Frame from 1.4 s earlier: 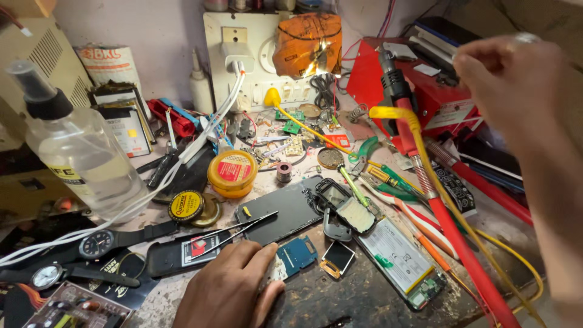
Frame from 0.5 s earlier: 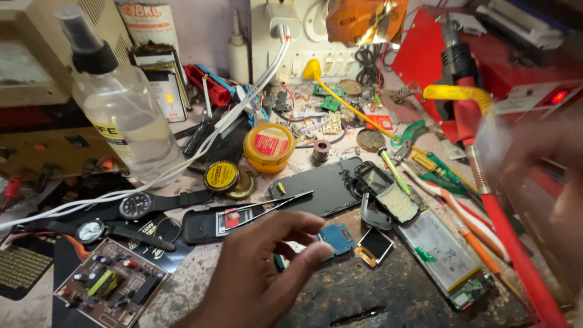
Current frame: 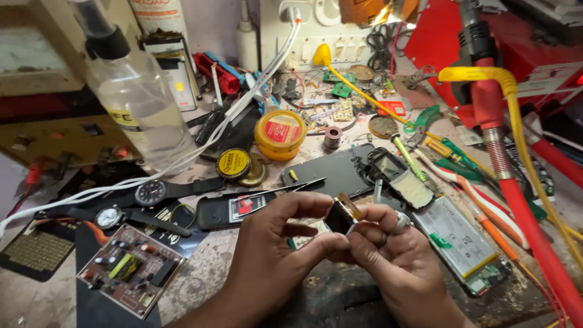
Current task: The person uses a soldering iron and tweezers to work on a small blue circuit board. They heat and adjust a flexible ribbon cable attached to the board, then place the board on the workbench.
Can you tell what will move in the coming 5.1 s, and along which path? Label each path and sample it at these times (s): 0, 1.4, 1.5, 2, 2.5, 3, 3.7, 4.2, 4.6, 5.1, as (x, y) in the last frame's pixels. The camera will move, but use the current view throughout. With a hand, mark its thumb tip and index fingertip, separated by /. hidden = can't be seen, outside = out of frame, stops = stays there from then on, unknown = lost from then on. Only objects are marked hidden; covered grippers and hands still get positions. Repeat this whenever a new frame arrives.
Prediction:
yellow soldering iron: (463, 74) (526, 61) (533, 101) (438, 132) (370, 150) (460, 147) (514, 237) (518, 234) (517, 233) (504, 235)
small LCD screen with orange ribbon cable: (341, 217) (333, 223) (330, 222) (385, 297) (377, 277) (337, 233) (322, 226) (310, 232) (317, 246) (323, 249)
left hand: (343, 241)/(334, 206) (341, 246)/(332, 205) (343, 242)/(331, 202) (374, 302)/(388, 267) (365, 296)/(380, 258) (343, 256)/(344, 217) (329, 244)/(331, 211) (340, 239)/(337, 244) (325, 214)/(333, 244) (328, 231)/(328, 237)
right hand: (357, 242)/(352, 216) (534, 65)/(515, 93) (551, 103)/(525, 128) (430, 122)/(431, 122) (339, 152)/(345, 151) (474, 151)/(464, 151) (538, 245)/(515, 239) (540, 250)/(517, 243) (540, 249)/(516, 243) (538, 246)/(513, 241)

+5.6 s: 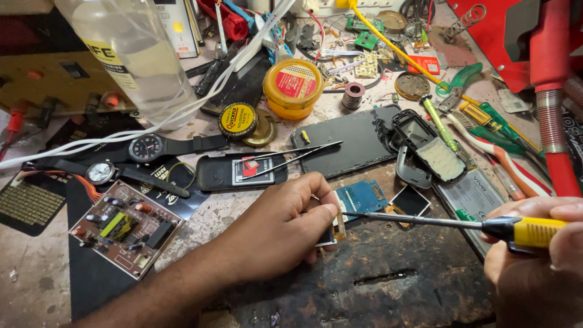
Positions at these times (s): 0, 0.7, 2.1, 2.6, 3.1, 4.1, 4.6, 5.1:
yellow soldering iron: (524, 231) (517, 236) (552, 228) (511, 229) (495, 215) (458, 191) stops
small LCD screen with orange ribbon cable: (330, 231) (330, 232) (336, 226) (325, 243) (319, 234) (308, 232) stops
left hand: (337, 208)/(333, 217) (336, 211)/(331, 217) (346, 246)/(340, 224) (328, 273)/(316, 237) (319, 260)/(316, 227) (299, 260)/(307, 236) (300, 258)/(304, 242) (300, 259)/(303, 242)
right hand: (579, 239)/(543, 230) (568, 238)/(542, 227) (563, 241)/(546, 232) (541, 230)/(529, 227) (532, 200)/(524, 208) (489, 170)/(489, 176) stops

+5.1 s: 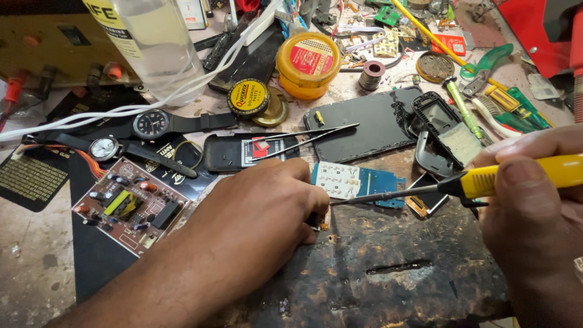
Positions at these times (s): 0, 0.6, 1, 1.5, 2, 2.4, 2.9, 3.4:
yellow soldering iron: (478, 182) (466, 170) (471, 172) stops
left hand: (309, 245)/(312, 228) (306, 234)/(309, 225) (307, 232)/(309, 226) (307, 232)/(310, 224) (307, 235)/(309, 223) (312, 238)/(313, 223) stops
right hand: (520, 163)/(514, 169) (509, 139)/(505, 138) (510, 148)/(506, 154) (511, 138)/(502, 144) (506, 149)/(502, 158) (511, 145)/(507, 157) (513, 146)/(507, 156) (508, 144)/(504, 152)

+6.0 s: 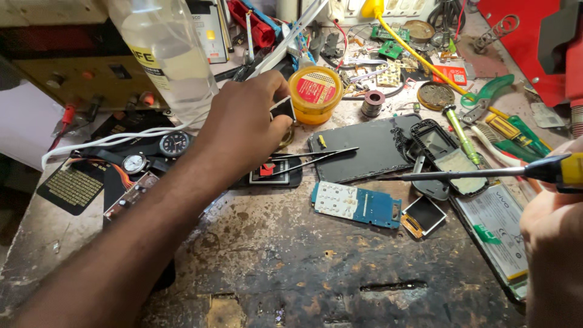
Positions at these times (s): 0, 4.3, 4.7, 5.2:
small LCD screen with orange ribbon cable: (283, 111) (326, 241) (315, 240) (316, 240)
left hand: (288, 122)/(281, 94) (340, 247)/(330, 236) (328, 272)/(321, 228) (323, 274)/(316, 229)

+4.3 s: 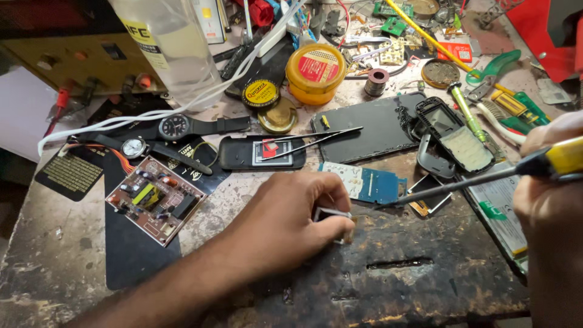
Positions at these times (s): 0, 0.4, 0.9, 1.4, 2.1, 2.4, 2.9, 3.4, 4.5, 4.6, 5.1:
small LCD screen with orange ribbon cable: (332, 221) (321, 220) (322, 221) (320, 219) (320, 214) stops
left hand: (346, 227)/(335, 216) (335, 251)/(326, 208) (329, 253)/(321, 209) (331, 252)/(324, 203) (331, 246)/(326, 198) (335, 247)/(326, 199) (334, 249)/(325, 200) stops

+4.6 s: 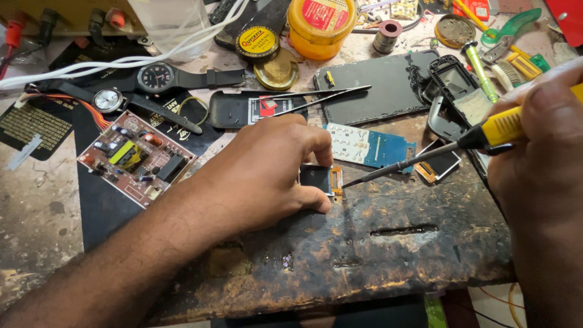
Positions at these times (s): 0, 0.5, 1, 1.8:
yellow soldering iron: (499, 128) (499, 126) (501, 138) (487, 123)
left hand: (328, 213)/(324, 163) (328, 214)/(324, 163) (329, 210)/(326, 163) (324, 194)/(322, 152)

